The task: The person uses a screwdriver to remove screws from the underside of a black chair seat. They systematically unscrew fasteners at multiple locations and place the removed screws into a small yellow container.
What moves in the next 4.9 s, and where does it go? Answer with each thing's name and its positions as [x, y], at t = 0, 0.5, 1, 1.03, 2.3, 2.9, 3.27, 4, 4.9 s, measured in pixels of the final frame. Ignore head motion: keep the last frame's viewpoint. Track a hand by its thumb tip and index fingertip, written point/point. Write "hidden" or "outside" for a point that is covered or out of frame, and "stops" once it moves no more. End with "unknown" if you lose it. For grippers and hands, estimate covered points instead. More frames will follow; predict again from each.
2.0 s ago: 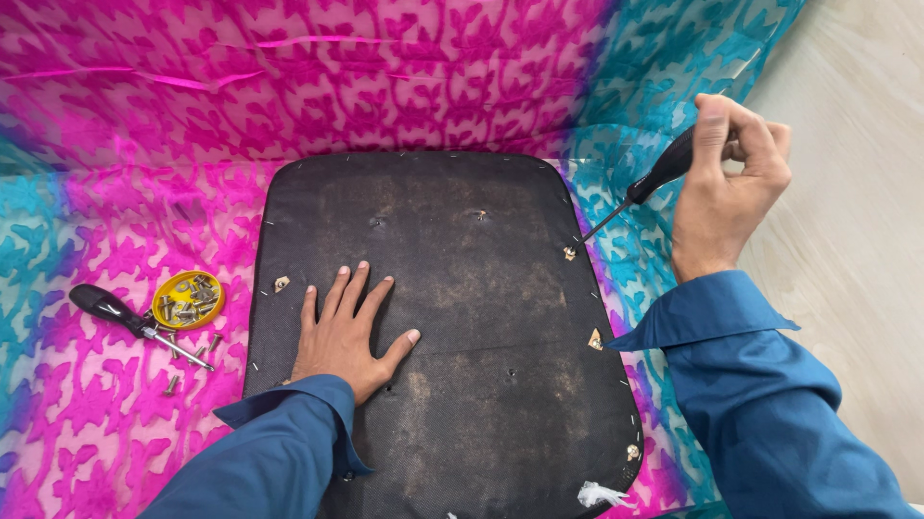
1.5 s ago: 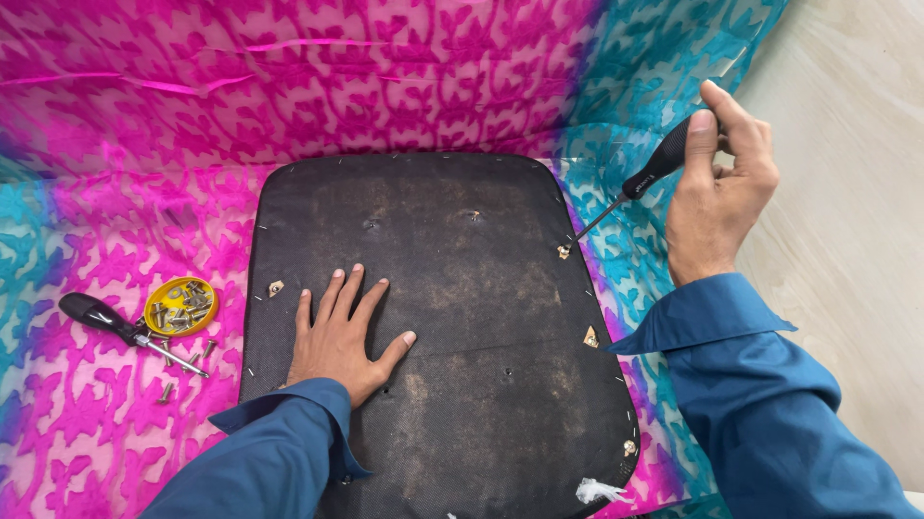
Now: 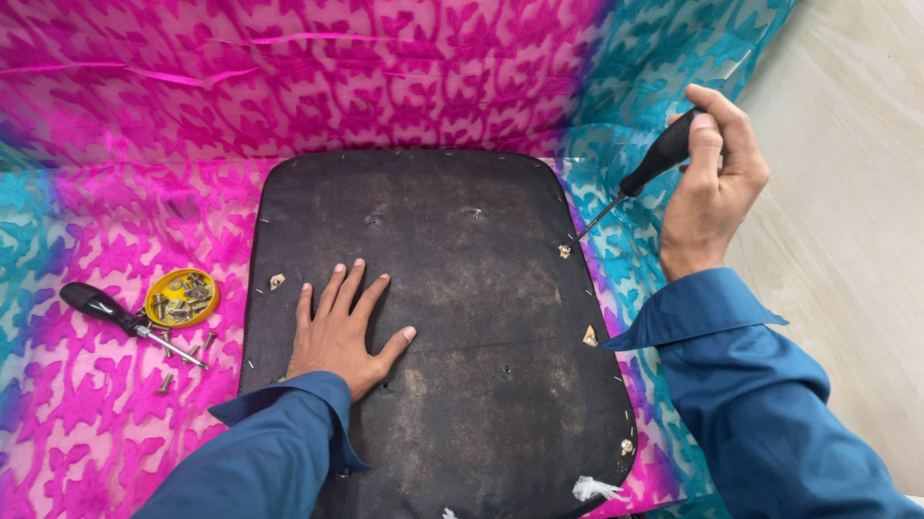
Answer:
right hand: [702, 115]/[689, 91] [684, 113]/[684, 83] [695, 111]/[693, 82] [691, 107]/[691, 84] [678, 105]/[693, 88] [693, 96]/[703, 76] [690, 99]/[703, 93] [710, 109]/[702, 81] [707, 102]/[711, 65]

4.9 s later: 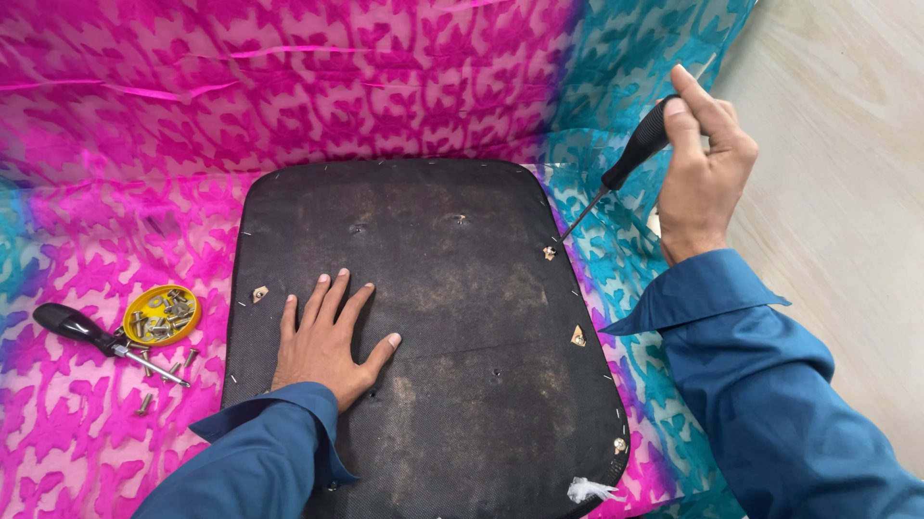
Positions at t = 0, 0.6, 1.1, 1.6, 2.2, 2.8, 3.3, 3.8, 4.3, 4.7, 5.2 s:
right hand: [675, 104]/[677, 69] [678, 110]/[666, 90] [687, 107]/[673, 73] [663, 100]/[668, 68] [667, 92]/[667, 57] [687, 111]/[684, 73] [689, 101]/[689, 79] [685, 94]/[687, 73] [678, 98]/[685, 86] [676, 96]/[684, 95] [661, 101]/[673, 101]

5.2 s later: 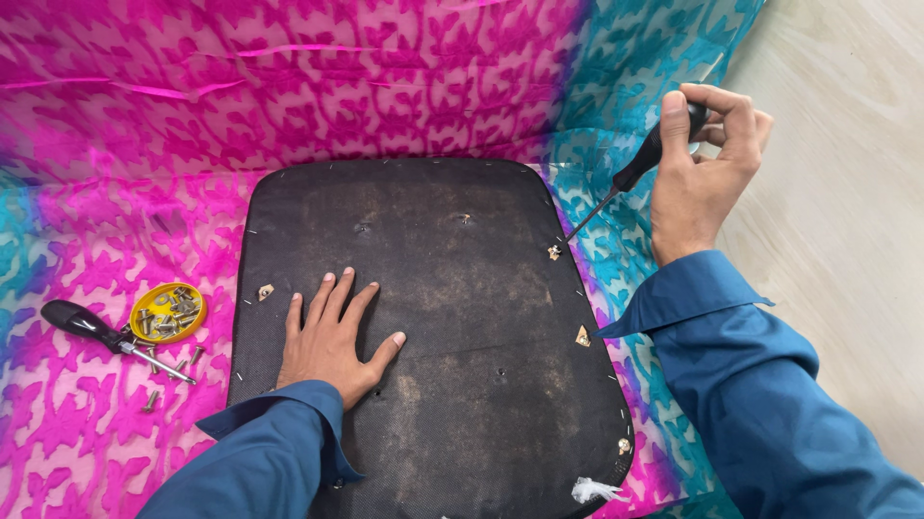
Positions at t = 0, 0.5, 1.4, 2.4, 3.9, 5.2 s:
black-handled flathead screwdriver: [631, 173] [632, 175] [634, 168] [631, 167] [522, 292] [537, 306]
left hand: [400, 339]/[373, 284] [400, 337]/[375, 281] [401, 338]/[374, 281] [400, 338]/[374, 281] [404, 337]/[378, 280] [572, 247]/[573, 235]
right hand: [668, 102]/[681, 102] [679, 103]/[682, 102] [706, 99]/[698, 76] [675, 97]/[685, 81] [519, 335]/[538, 328] [579, 251]/[591, 257]

